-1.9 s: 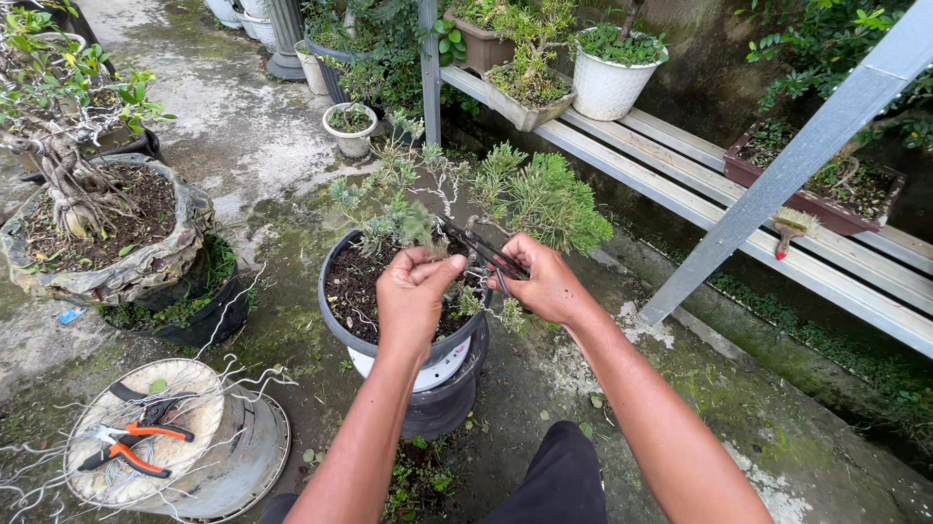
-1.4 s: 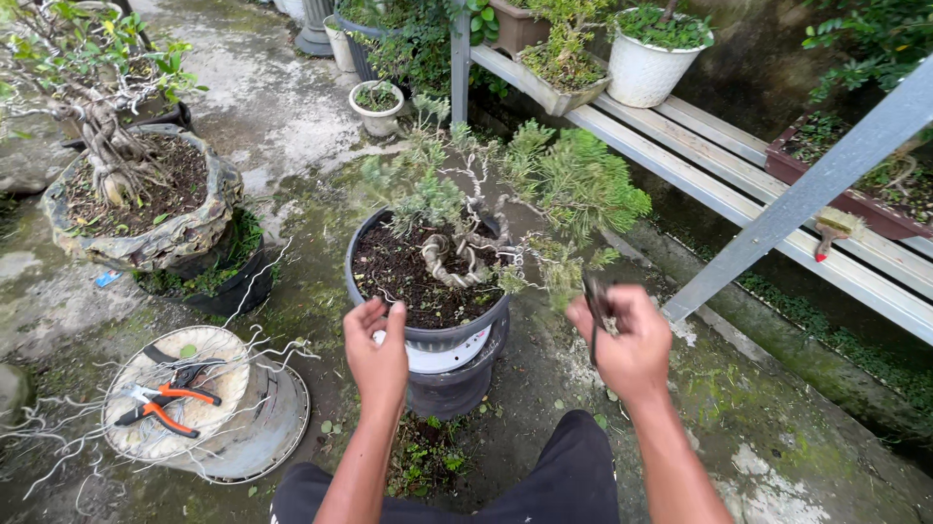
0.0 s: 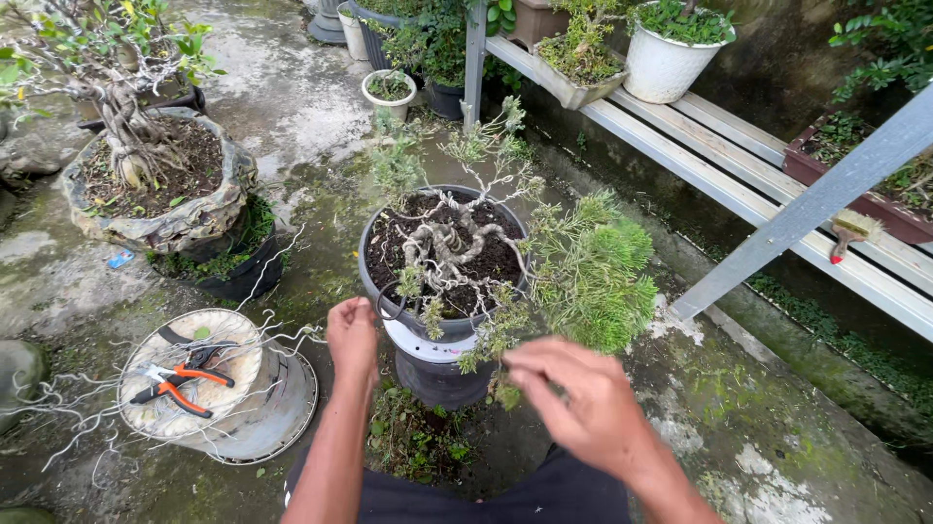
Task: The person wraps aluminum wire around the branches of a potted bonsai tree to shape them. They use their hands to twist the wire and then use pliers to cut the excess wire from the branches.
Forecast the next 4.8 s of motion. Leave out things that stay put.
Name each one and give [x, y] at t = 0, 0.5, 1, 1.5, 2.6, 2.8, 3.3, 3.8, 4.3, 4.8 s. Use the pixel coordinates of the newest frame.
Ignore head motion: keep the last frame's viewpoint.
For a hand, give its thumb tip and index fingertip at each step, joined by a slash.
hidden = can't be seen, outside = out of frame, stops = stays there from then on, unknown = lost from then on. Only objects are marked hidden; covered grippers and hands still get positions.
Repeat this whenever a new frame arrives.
thin aluminum wire piece: hidden [454, 280] [448, 282] [441, 278] [451, 302] [453, 307] [431, 312] [423, 267] [456, 310] [458, 317]
left hand: [363, 303]/[361, 300] [465, 289]/[457, 279] [444, 295]/[442, 286] [398, 268]/[405, 246] [474, 355]/[467, 346] [480, 341]/[470, 342] [407, 342]/[413, 339] [392, 236]/[390, 231] [480, 352]/[473, 345] [464, 358]/[465, 349]
right hand: [516, 378]/[500, 360] [476, 273]/[472, 279] [467, 283]/[459, 292] [470, 281]/[460, 282] [451, 271]/[458, 285] [451, 272]/[455, 283] [461, 275]/[458, 286] [451, 285]/[453, 285] [446, 279]/[452, 283] [462, 278]/[455, 280]

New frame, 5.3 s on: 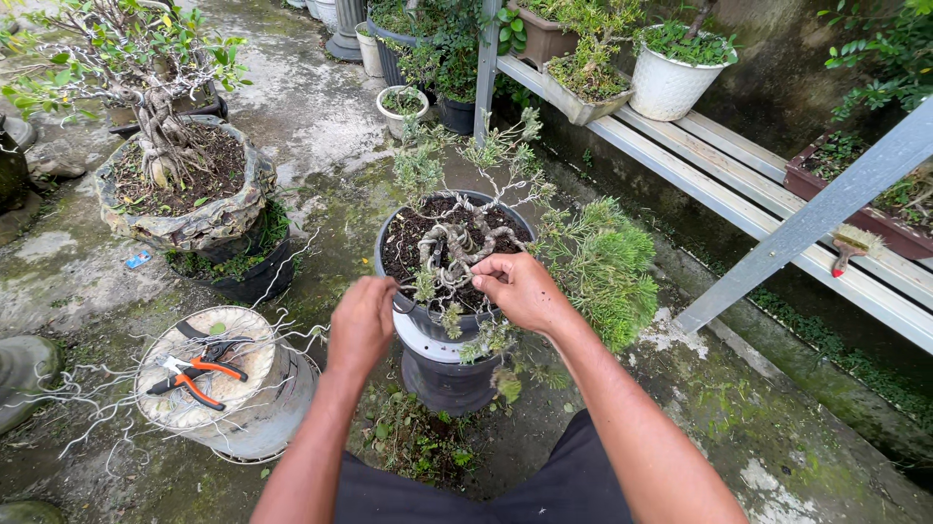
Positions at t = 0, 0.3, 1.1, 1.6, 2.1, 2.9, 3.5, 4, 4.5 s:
thin aluminum wire piece: [433, 290] [434, 255] [455, 291] [437, 269] [448, 269] [450, 277] [461, 287] stops
left hand: [392, 292]/[396, 290] [402, 236]/[400, 221] [422, 324]/[434, 327] [393, 249]/[389, 242] [413, 252]/[417, 250] [426, 283]/[421, 267] [439, 303]/[437, 300] stops
right hand: [476, 279]/[468, 278] [477, 279]/[469, 280] [480, 286]/[470, 274] [487, 286]/[482, 274] [485, 281]/[479, 276] [489, 275]/[480, 278] [490, 275]/[481, 283] [495, 273]/[488, 285] [495, 271]/[490, 286]

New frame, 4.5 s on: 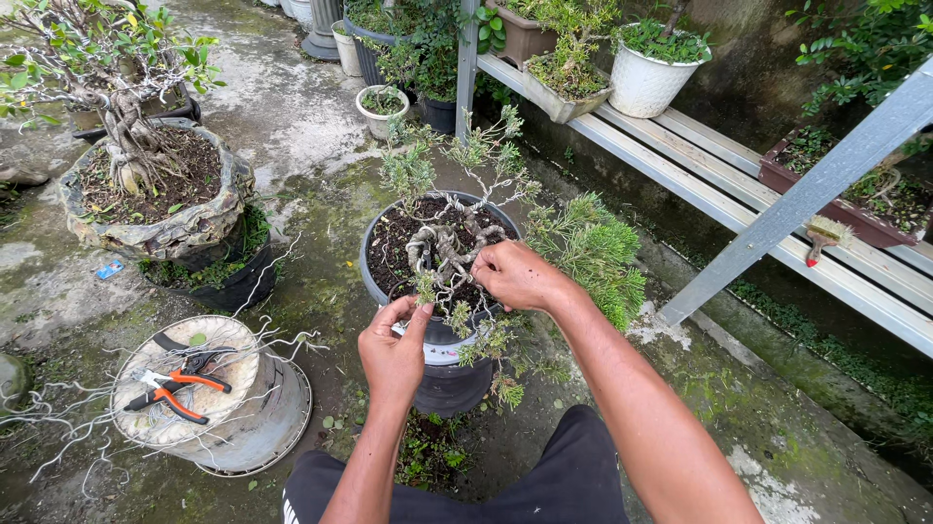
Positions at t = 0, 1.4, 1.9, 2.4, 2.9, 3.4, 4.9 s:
left hand: [426, 307]/[418, 300] [427, 302]/[418, 289] [434, 310]/[435, 321] [438, 310]/[442, 308] [427, 315]/[440, 304] [449, 308]/[452, 297] [460, 287]/[458, 276]
right hand: [482, 271]/[478, 286] [477, 283]/[464, 275] [479, 284]/[472, 274] [472, 283]/[466, 275] [475, 280]/[462, 274] [462, 320]/[453, 296] [489, 294]/[473, 291]

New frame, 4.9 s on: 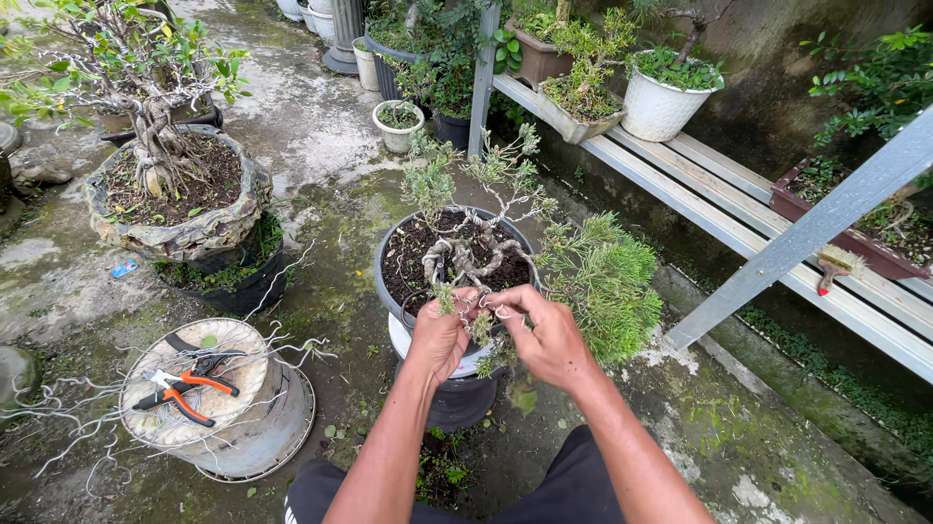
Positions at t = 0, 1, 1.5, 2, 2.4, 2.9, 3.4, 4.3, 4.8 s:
right hand: [507, 307]/[491, 303] [495, 287]/[492, 263] [497, 288]/[489, 260] [489, 294]/[485, 289] [490, 296]/[486, 287] [496, 285]/[489, 278] [499, 277]/[490, 277] [500, 282]/[483, 283] [506, 286]/[493, 279]

